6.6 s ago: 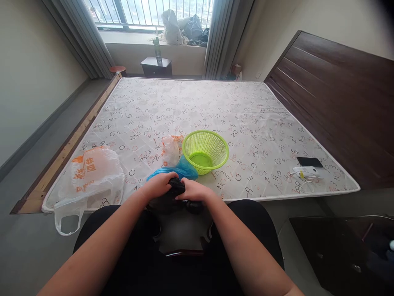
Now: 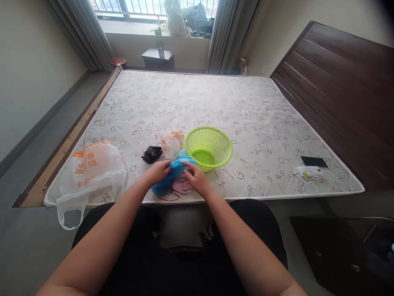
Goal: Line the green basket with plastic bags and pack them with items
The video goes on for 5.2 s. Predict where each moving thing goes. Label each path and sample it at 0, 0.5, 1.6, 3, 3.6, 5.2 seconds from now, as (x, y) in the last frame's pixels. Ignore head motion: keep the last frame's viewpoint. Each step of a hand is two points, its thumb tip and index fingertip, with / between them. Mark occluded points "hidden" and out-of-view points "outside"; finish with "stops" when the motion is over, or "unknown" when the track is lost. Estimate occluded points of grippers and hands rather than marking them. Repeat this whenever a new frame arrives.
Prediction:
blue drawstring plastic bag: (174, 173) (160, 155) (163, 158) (168, 160) (175, 165) (222, 145)
left hand: (174, 170)/(173, 169) (144, 143)/(153, 141) (158, 150)/(149, 146) (170, 168)/(174, 163) (160, 160)/(163, 153) unknown
right hand: (185, 171)/(181, 162) (175, 181)/(174, 177) (176, 174)/(178, 171) (198, 159)/(201, 155) (198, 164)/(204, 151) (237, 151)/(234, 148)

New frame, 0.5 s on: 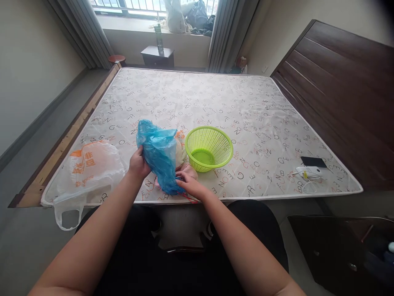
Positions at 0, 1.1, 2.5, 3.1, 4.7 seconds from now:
blue drawstring plastic bag: (160, 155) (163, 158) (168, 161) (175, 166) (224, 146)
left hand: (143, 142)/(152, 141) (158, 150)/(148, 145) (170, 168)/(174, 163) (160, 160)/(162, 152) unknown
right hand: (175, 182)/(174, 177) (176, 174)/(178, 171) (199, 159)/(201, 156) (198, 164)/(205, 151) (238, 152)/(235, 148)

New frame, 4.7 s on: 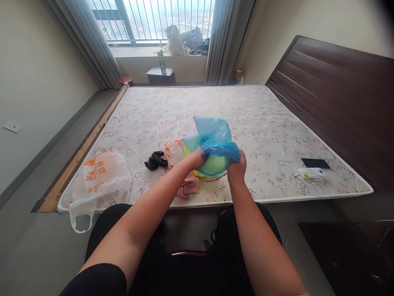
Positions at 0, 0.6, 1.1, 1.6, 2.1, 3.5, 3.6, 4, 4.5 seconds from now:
blue drawstring plastic bag: (214, 148) (214, 155) (198, 160) (190, 164) (193, 167) (199, 174) (199, 174) (200, 178) (201, 179)
green plastic basket: (206, 162) (206, 162) (206, 162) (206, 162) (195, 159) (198, 167) (198, 167) (199, 172) (200, 174)
right hand: (231, 154)/(229, 151) (227, 160)/(227, 158) (218, 164)/(220, 162) (213, 163)/(218, 162) (216, 165)/(215, 164) (226, 158)/(226, 161) (226, 157)/(226, 160) (225, 157)/(223, 162) (216, 158)/(218, 159)

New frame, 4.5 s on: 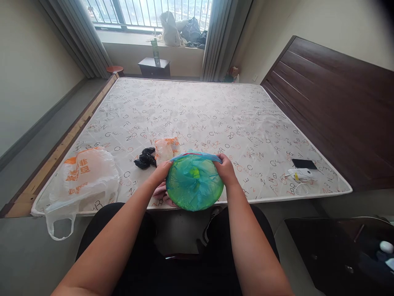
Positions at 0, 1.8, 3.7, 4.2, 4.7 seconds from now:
right hand: (212, 159)/(213, 160) (214, 158)/(212, 161) (199, 171)/(198, 175) unknown

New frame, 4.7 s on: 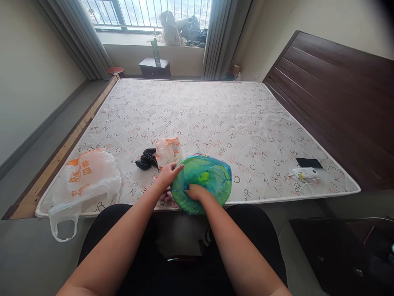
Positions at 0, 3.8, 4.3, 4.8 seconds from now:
left hand: (184, 165)/(177, 172) (192, 175)/(191, 176) stops

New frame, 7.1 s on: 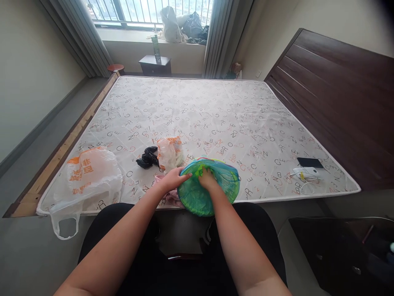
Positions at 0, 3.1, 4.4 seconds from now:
blue drawstring plastic bag: (207, 187) (212, 162) (208, 159)
green plastic basket: (207, 187) (212, 162) (208, 160)
left hand: (193, 174)/(191, 175) (188, 168)/(188, 163) (162, 156)/(162, 154)
right hand: (200, 176)/(204, 167) (202, 172)/(202, 172) (227, 163)/(227, 156)

